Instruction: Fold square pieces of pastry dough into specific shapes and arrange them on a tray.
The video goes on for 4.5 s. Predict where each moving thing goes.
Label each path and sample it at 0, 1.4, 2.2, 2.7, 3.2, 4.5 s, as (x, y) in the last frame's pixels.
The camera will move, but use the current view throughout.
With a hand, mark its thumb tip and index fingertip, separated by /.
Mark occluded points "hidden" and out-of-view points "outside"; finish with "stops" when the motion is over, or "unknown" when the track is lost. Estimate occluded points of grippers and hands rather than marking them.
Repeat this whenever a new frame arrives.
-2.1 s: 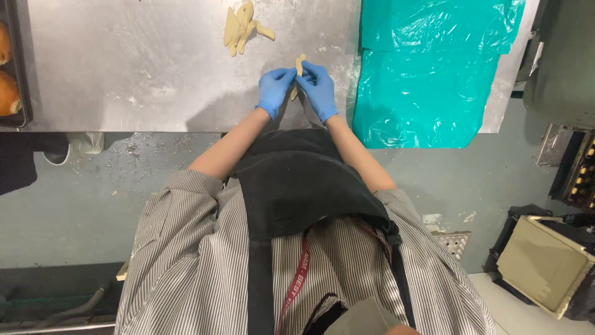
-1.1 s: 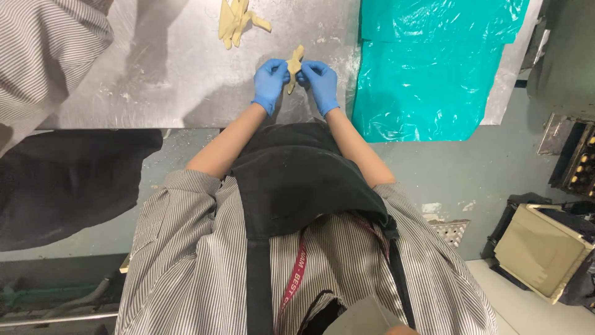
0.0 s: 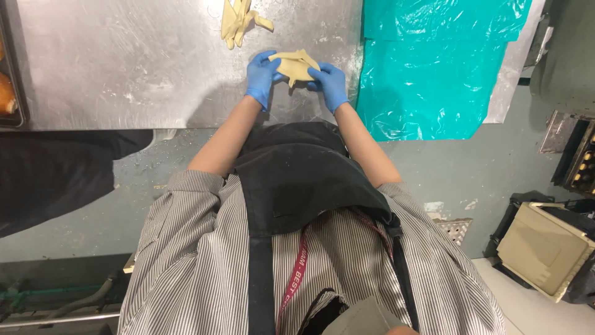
square pastry dough piece: (295, 68) (296, 76) (296, 75) (294, 84) (296, 78) (298, 81)
left hand: (278, 58)/(275, 50) (292, 66)/(287, 49) (287, 105)/(290, 90) (293, 68)/(290, 61) (287, 92)/(291, 88) (295, 71)/(290, 67)
right hand: (310, 70)/(309, 68) (305, 67)/(308, 50) (298, 106)/(297, 90) (297, 73)/(301, 62) (300, 96)/(296, 87) (303, 67)/(308, 63)

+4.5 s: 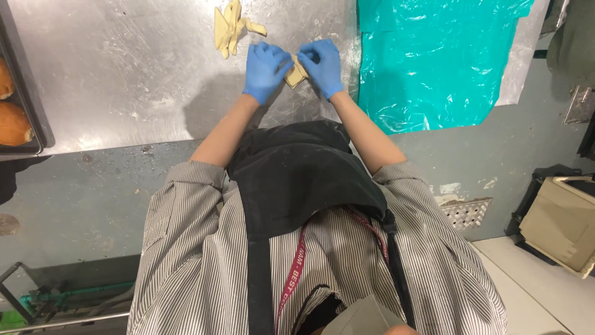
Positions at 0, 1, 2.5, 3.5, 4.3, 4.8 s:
square pastry dough piece: (296, 73) (286, 73) (294, 68) outside outside outside
left hand: (291, 63)/(286, 59) (283, 78)/(279, 69) (293, 71)/(290, 39) (329, 43)/(323, 51) (334, 50)/(323, 60) (341, 50)/(329, 60)
right hand: (299, 57)/(304, 52) (287, 71)/(290, 65) (301, 89)/(298, 75) outside outside outside

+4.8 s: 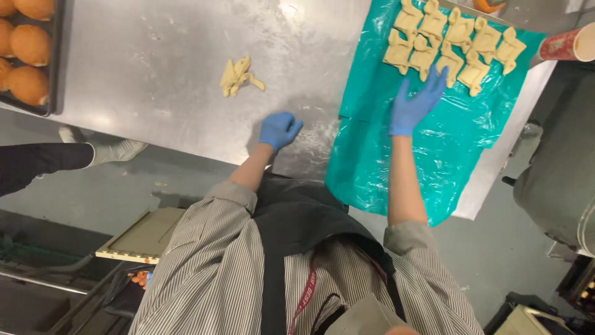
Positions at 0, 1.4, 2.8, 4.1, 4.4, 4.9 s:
square pastry dough piece: (240, 74) (283, 94) (276, 102) (274, 122) (273, 131) (271, 121)
left hand: (301, 122)/(290, 127) (255, 113)/(262, 102) (252, 110)/(255, 104) (247, 117)/(259, 109) (264, 123)/(266, 119) (257, 111)/(257, 98)
right hand: (404, 81)/(436, 66) (259, 117)/(268, 112) (274, 119)/(272, 115) (276, 121)/(282, 112) (271, 128)/(274, 115) (271, 122)/(274, 104)

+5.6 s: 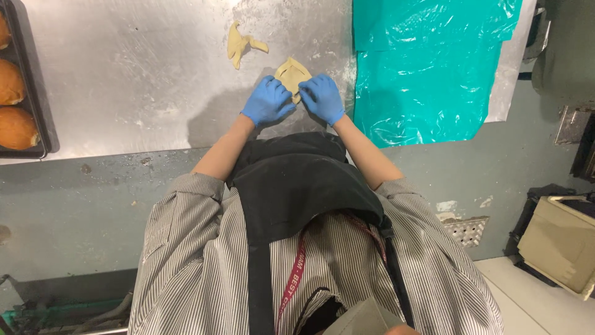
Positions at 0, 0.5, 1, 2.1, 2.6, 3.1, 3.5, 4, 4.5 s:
left hand: (294, 107)/(288, 96) (288, 70)/(287, 65) (285, 95)/(286, 91) (293, 84)/(288, 79) (289, 75)/(285, 75) (287, 70)/(287, 67) (298, 93)/(297, 74) (286, 87)/(282, 80) (286, 83)/(283, 75)
right hand: (301, 94)/(301, 88) (297, 72)/(301, 62) (302, 95)/(295, 89) (300, 73)/(303, 71) (300, 72)/(302, 69) (302, 71)/(301, 63) (304, 89)/(310, 78) (302, 84)/(305, 76) (299, 92)/(299, 73)

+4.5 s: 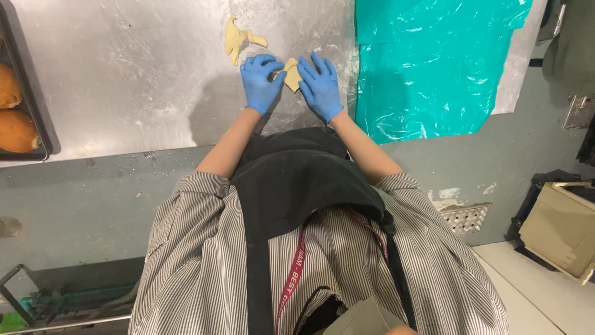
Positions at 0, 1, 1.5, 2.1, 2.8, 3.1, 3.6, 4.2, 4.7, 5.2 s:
square pastry dough piece: (292, 74) (315, 71) outside outside outside outside outside outside stops
square pastry dough piece: (234, 38) (234, 38) (234, 38) (234, 38) (234, 38) (234, 38) (234, 38) (234, 38) (259, 10) (290, 18)
left hand: (285, 74)/(281, 66) (313, 76)/(312, 59) (331, 51)/(322, 64) (340, 42)/(328, 53) (338, 40)/(326, 50) (339, 36)/(328, 46) (336, 39)/(326, 48) (328, 42)/(316, 51) (280, 10)/outside (289, 10)/(290, 4)
right hand: (299, 83)/(298, 63) (306, 82)/(305, 65) outside outside outside outside outside outside (349, 45)/(349, 32) (344, 41)/(342, 29)

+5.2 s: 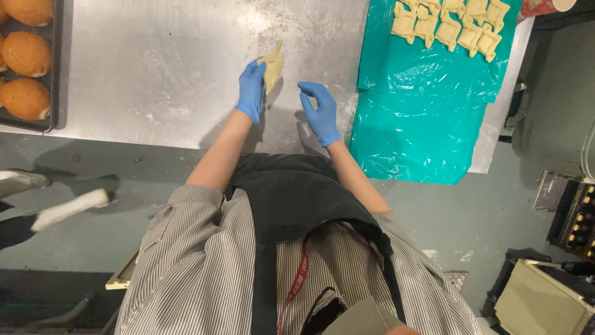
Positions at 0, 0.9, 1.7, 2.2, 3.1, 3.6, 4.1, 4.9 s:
square pastry dough piece: (272, 67) (302, 74) (298, 83) (293, 95) (294, 99) (295, 103) stops
left hand: (261, 60)/(264, 56) (297, 88)/(298, 76) (292, 85)/(292, 74) (288, 90)/(287, 82) (291, 89)/(289, 84) (297, 92)/(295, 87) (295, 88)/(295, 77) (294, 89)/(294, 84)

